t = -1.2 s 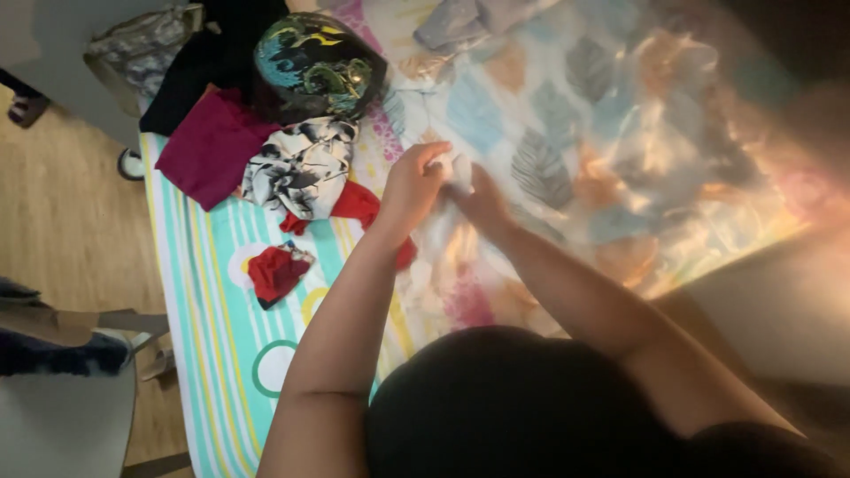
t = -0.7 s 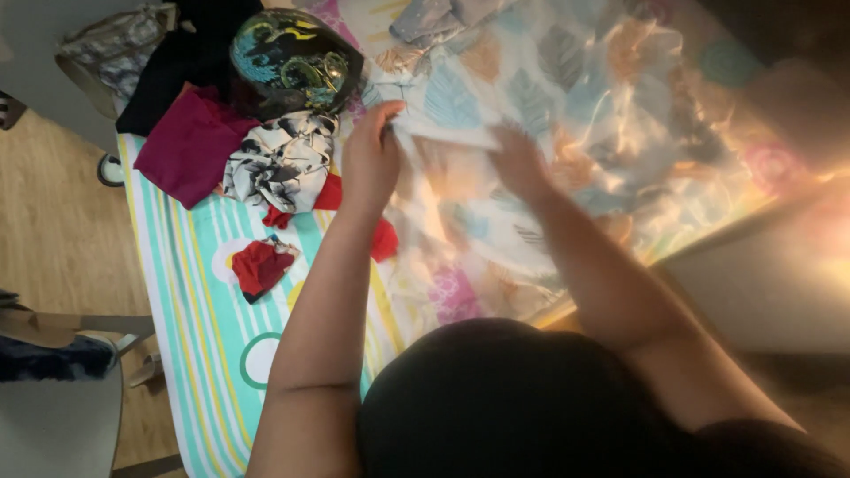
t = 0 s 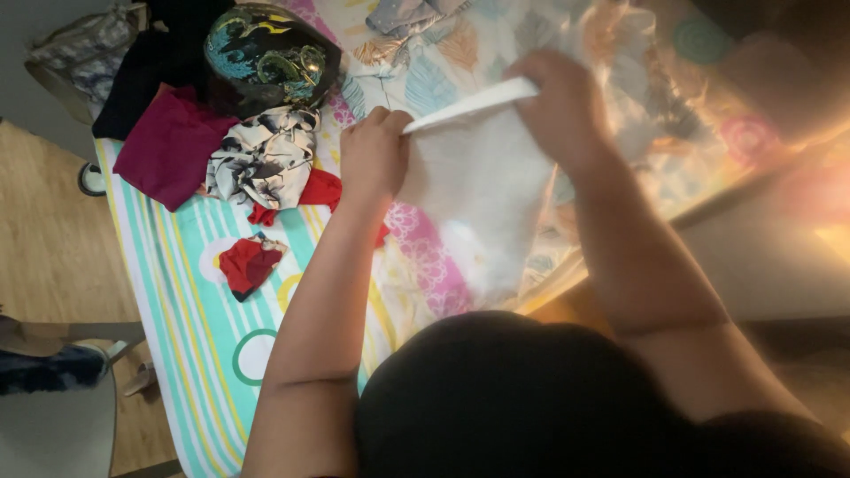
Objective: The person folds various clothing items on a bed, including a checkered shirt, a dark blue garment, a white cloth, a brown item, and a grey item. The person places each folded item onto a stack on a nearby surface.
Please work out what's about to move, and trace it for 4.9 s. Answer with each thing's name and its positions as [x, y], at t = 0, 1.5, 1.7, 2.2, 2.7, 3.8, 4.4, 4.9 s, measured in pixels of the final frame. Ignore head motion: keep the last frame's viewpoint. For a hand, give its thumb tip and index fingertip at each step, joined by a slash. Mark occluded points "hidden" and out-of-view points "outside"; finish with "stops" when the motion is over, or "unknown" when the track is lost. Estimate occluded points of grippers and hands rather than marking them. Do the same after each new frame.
white cloth: [475, 173] [415, 213] [412, 216] [421, 214] [502, 193] outside outside outside
left hand: [403, 138]/[409, 120] [383, 219]/[364, 202] [388, 256]/[356, 259] [386, 240]/[390, 244] [447, 200]/[449, 193] outside outside outside
right hand: [520, 96]/[509, 77] [455, 195]/[466, 170] [460, 217]/[478, 200] [466, 202]/[462, 208] [563, 197]/[554, 191] outside outside outside

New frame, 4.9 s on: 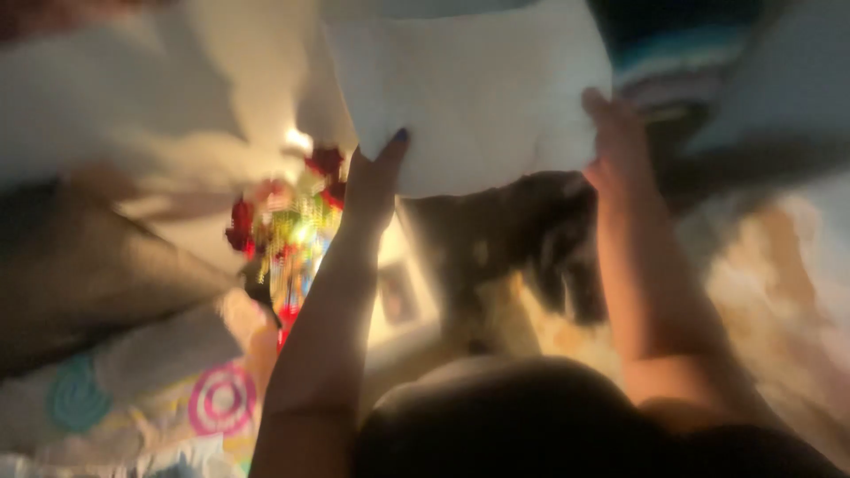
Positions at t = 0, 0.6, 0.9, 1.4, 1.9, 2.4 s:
white cloth: [475, 100] [469, 68] [463, 83] stops
left hand: [400, 136]/[386, 110] [395, 76]/[330, 45] [453, 59]/[431, 27] [449, 72]/[424, 44] [464, 103]/[454, 58] [427, 253]/[412, 194]
right hand: [589, 93]/[580, 69] [557, 52]/[578, 8] [458, 53]/[461, 11] [453, 70]/[456, 41] [470, 97]/[466, 47] [407, 226]/[410, 195]

